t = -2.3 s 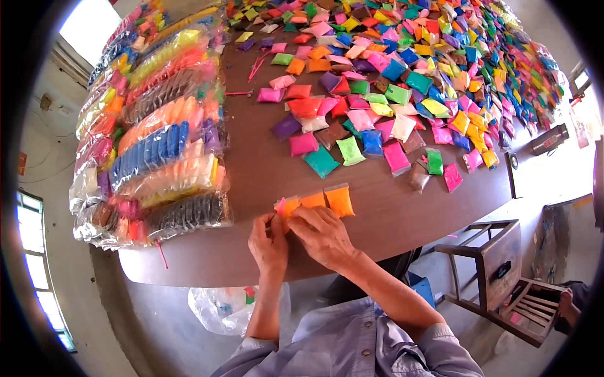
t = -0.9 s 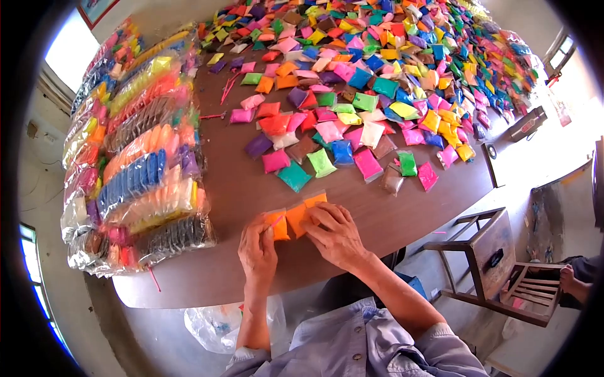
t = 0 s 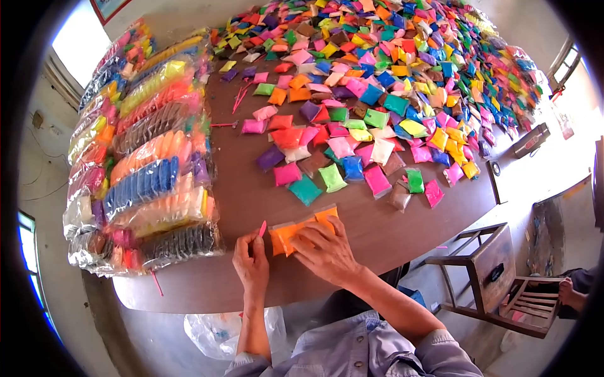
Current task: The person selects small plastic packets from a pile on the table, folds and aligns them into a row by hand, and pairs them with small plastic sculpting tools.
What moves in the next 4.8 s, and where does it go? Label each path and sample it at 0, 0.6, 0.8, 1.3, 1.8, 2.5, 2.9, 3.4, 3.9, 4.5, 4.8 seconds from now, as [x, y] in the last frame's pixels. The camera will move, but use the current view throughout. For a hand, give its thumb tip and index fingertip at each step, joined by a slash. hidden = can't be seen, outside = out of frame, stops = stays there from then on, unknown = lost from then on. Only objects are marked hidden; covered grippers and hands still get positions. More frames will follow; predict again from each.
pink plastic sculpting knife: [261, 232] [262, 234] [269, 235] [259, 234] [255, 234] [256, 239] [252, 230] [256, 232] [272, 262] [271, 271] [271, 271]
orange clay packet: [299, 82] [299, 82] [299, 82] [299, 82] [299, 82] [325, 102] [345, 121] [394, 227] [390, 242] [383, 278] [377, 280]
left hand: [257, 238]/[256, 235] [257, 240]/[257, 238] [264, 241]/[264, 240] [256, 240]/[256, 238] [251, 239]/[251, 239] [252, 240]/[252, 240] [250, 234]/[250, 234] [254, 241]/[253, 241] [305, 268]/[298, 264] [377, 277]/[374, 278] [371, 280]/[368, 276]
right hand: [300, 255]/[294, 242] [288, 256]/[280, 247] [286, 256]/[280, 248] [289, 253]/[289, 246] [318, 116]/[318, 112] [296, 80]/[296, 74] [365, 119]/[357, 116] [409, 225]/[403, 221] [408, 241]/[398, 239] [393, 272]/[385, 272] [390, 275]/[380, 274]

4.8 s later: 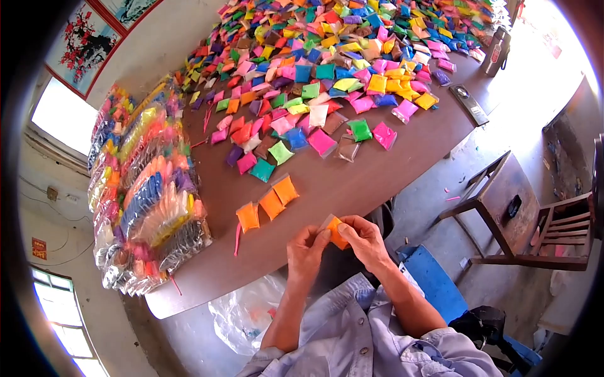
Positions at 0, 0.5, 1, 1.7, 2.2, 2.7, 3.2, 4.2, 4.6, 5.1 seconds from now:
pink plastic sculpting knife: [237, 239] [237, 239] [237, 239] [287, 231] [329, 222] hidden hidden hidden [345, 215] [342, 216]
orange clay packet: [248, 217] [248, 217] [248, 217] [249, 236] stops
orange clay packet: [336, 232] [336, 237] [335, 235] [355, 228] stops
left hand: [327, 232]/[326, 230] [337, 238]/[334, 238] [334, 243]/[332, 243] [230, 236]/[230, 234] [320, 229]/[318, 226] [339, 223]/[338, 219] [339, 221]/[337, 219] [347, 213]/[347, 212] [340, 220]/[338, 219] [337, 218]/[335, 217]
right hand: [342, 223]/[336, 225] [344, 227]/[336, 227] [343, 228]/[337, 226] [359, 217]/[362, 216] stops

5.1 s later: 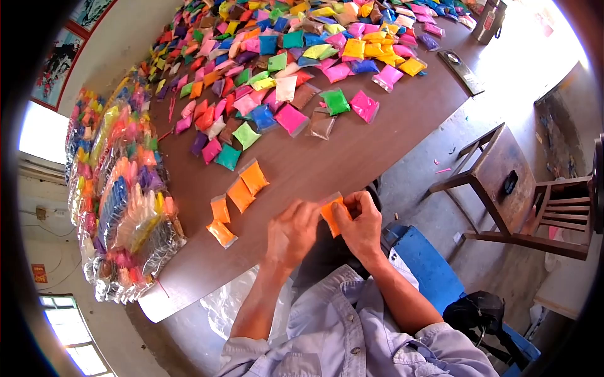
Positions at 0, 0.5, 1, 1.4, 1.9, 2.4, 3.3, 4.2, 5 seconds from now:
pink plastic sculpting knife: [318, 206] [315, 208] [324, 222] [328, 222] [329, 222] [329, 228] [326, 225] [325, 187] [332, 188]
orange clay packet: [334, 215] [338, 217] [344, 226] [342, 234] [343, 235] [340, 237] [343, 221] [342, 177] [345, 183]
left hand: [313, 208]/[311, 207] [306, 213]/[306, 211] [312, 225]/[313, 220] [316, 228]/[319, 221] [318, 228]/[320, 222] [318, 232]/[320, 226] [312, 224]/[315, 221] [315, 188]/[315, 184] [322, 189]/[322, 186]
right hand: [337, 204]/[347, 203] [346, 208]/[351, 204] [349, 219]/[346, 211] [344, 226]/[341, 218] [343, 229]/[339, 222] [341, 230]/[338, 223] [344, 214]/[338, 209] [343, 191]/[340, 182] [341, 197]/[338, 190]

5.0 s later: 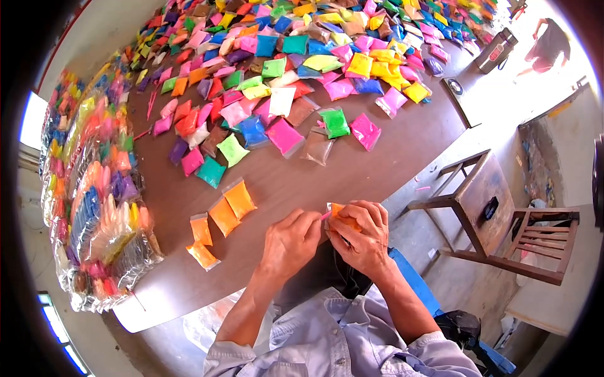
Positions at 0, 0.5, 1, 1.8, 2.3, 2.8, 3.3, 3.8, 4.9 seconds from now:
pink plastic sculpting knife: [325, 217] [319, 211] [314, 204] [309, 226] [290, 231] [281, 242] stops
orange clay packet: [341, 216] [338, 213] [349, 208] [368, 223] [338, 243] [330, 271] [332, 282] [308, 280] [296, 291]
left hand: [317, 221]/[317, 218] [322, 215]/[317, 220] [313, 212]/[310, 213] [305, 238]/[304, 237] [310, 255]/[305, 247] [323, 266]/[321, 268] [321, 278]/[321, 279] [309, 286]/[306, 280] [285, 285]/[285, 282]
right hand: [335, 229]/[335, 224] [334, 231]/[334, 223] [346, 225]/[349, 218] [382, 221]/[367, 212] [347, 243]/[339, 233] [341, 255]/[334, 250] [346, 257]/[334, 261] [315, 273]/[307, 270] [299, 281]/[293, 280]

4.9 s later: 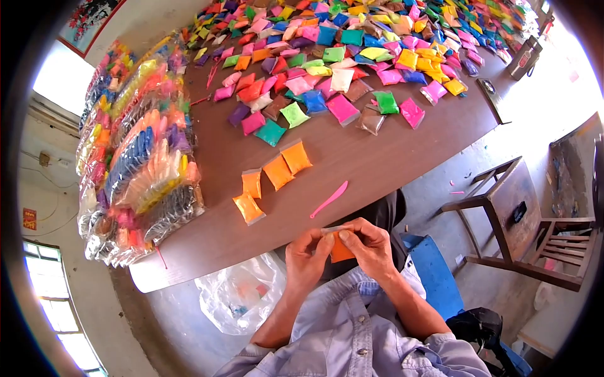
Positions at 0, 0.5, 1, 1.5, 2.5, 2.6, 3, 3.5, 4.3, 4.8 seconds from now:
orange clay packet: [249, 208] [249, 208] [249, 208] [249, 208] [249, 230] [243, 215] [251, 182] [258, 180] stops
orange clay packet: [340, 244] [339, 251] [342, 241] [351, 233] [345, 234] [344, 234] [345, 232] stops
left hand: [330, 237]/[330, 236] [324, 237]/[325, 238] [240, 223]/[243, 227] [233, 230]/[221, 217] [254, 239]/[242, 224] [251, 225]/[239, 212] [265, 189]/[246, 180] [271, 188]/[250, 173] [264, 187]/[253, 177] [258, 197]/[253, 181]
right hand: [345, 233]/[339, 232] [340, 239]/[337, 237] [346, 228]/[341, 231] [363, 214]/[351, 216] [354, 216]/[344, 217] [353, 216]/[344, 218] [355, 214]/[345, 217] stops

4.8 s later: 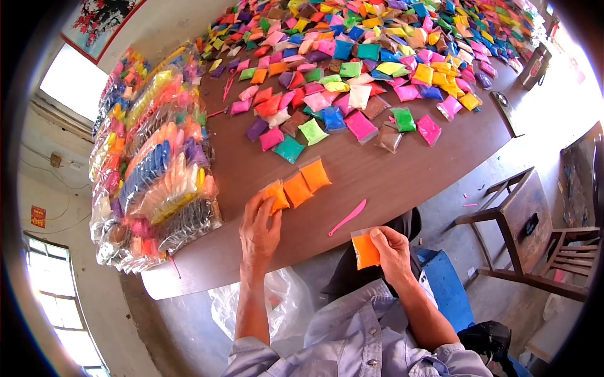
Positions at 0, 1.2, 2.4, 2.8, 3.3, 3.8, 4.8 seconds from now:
pink plastic sculpting knife: [348, 218] [348, 218] [354, 212] [362, 212] [377, 190] [392, 183] [386, 209]
orange clay packet: [366, 249] [350, 241] [394, 215] [395, 205] stops
left hand: [277, 213]/[272, 198] [352, 255]/[349, 251] [347, 223]/[342, 220] [354, 224]/[351, 222] [373, 197]/[373, 194] [387, 190]/[385, 190] [376, 213]/[374, 211]
right hand: [376, 230]/[365, 233] [362, 247]/[353, 239] [399, 206]/[405, 199] [400, 217]/[408, 205] [394, 225]/[398, 214] stops

